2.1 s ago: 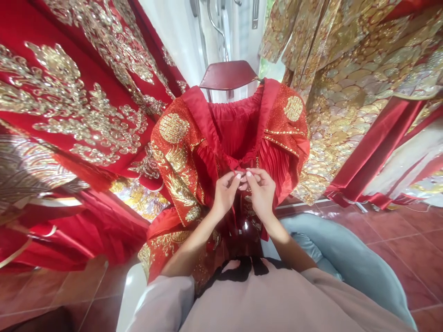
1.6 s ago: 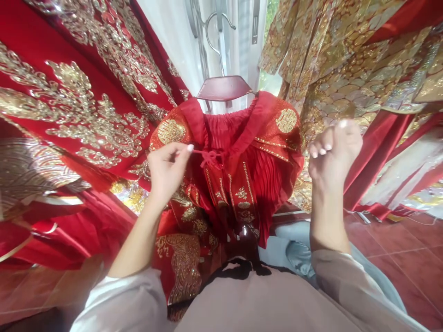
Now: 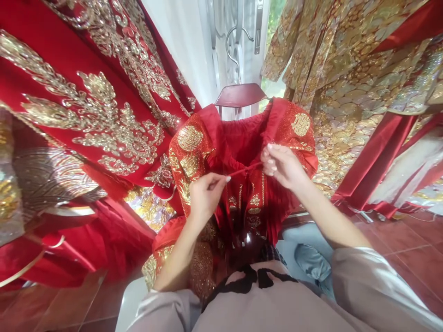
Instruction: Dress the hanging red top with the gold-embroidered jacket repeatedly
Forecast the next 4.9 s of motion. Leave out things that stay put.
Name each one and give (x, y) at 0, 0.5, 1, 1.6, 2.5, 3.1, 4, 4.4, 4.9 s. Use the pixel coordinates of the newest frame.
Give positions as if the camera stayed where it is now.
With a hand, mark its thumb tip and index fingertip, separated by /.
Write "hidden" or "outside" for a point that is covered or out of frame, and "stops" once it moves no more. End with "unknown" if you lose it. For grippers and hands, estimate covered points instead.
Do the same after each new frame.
red pleated drawstring top: (244, 175) (250, 173) (248, 169) (253, 171) (253, 174) (253, 175) (253, 168) stops
left hand: (230, 178)/(229, 183) (191, 139)/(190, 145) (233, 149)/(234, 148) (241, 137)/(241, 138) (197, 113)/(198, 111) (248, 128)/(249, 133) (232, 131)/(228, 136) (234, 121)/(227, 131) (228, 130)/(225, 137)
right hand: (268, 146)/(269, 156) (302, 116)/(302, 124) (279, 134)/(278, 142) (255, 127)/(256, 132) (267, 126)/(273, 119) (247, 129)/(246, 134) (268, 120)/(271, 124) (271, 108)/(274, 116) (267, 118)/(278, 121)

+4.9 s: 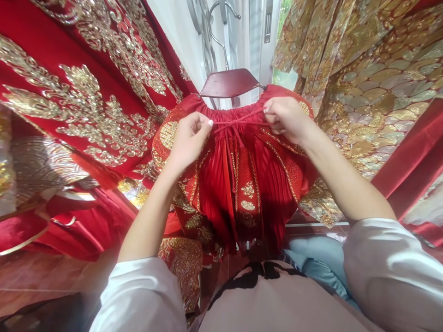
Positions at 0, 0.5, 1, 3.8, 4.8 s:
red pleated drawstring top: (238, 166) (238, 166) (247, 160) (246, 171) (246, 171)
red gold-embroidered jacket: (181, 263) (181, 263) (181, 263) (175, 234) hidden
left hand: (213, 124)/(208, 132) (199, 100)/(192, 115) (199, 116)/(184, 130) (144, 235)/(131, 213) unknown
right hand: (260, 110)/(272, 113) (282, 109)/(282, 102) (317, 81)/(318, 97) (227, 173)/(221, 171) unknown

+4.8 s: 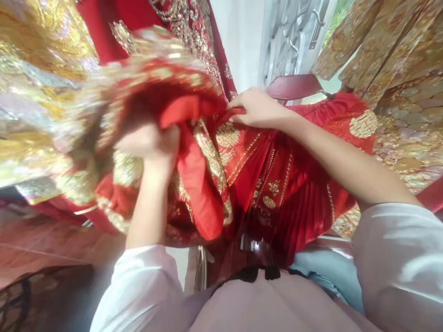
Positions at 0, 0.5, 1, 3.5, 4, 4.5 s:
red gold-embroidered jacket: hidden (188, 173) (201, 180) (241, 173) (243, 164) (246, 167)

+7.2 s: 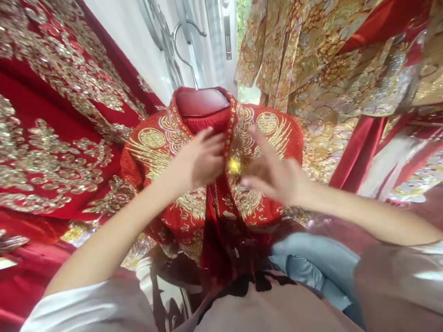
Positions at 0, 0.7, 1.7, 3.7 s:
left hand: (226, 160)/(226, 161) (164, 107)/(159, 118) (207, 204)/(190, 188) unknown
right hand: (242, 177)/(240, 133) (241, 102)/(247, 106) (252, 188)/(252, 174) (227, 226)/(227, 209)

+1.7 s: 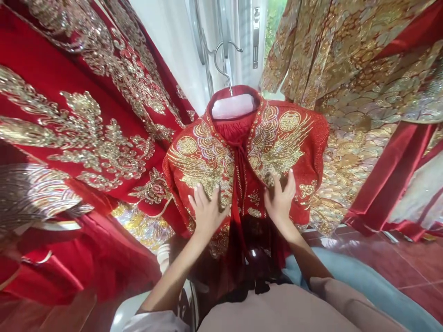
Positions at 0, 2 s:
right hand: (269, 192)/(271, 178) (240, 227)/(242, 211)

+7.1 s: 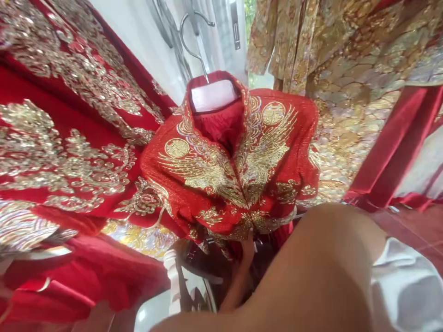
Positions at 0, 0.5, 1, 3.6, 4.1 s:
red pleated drawstring top: (221, 125) (221, 125) (221, 125) (229, 182) (237, 176)

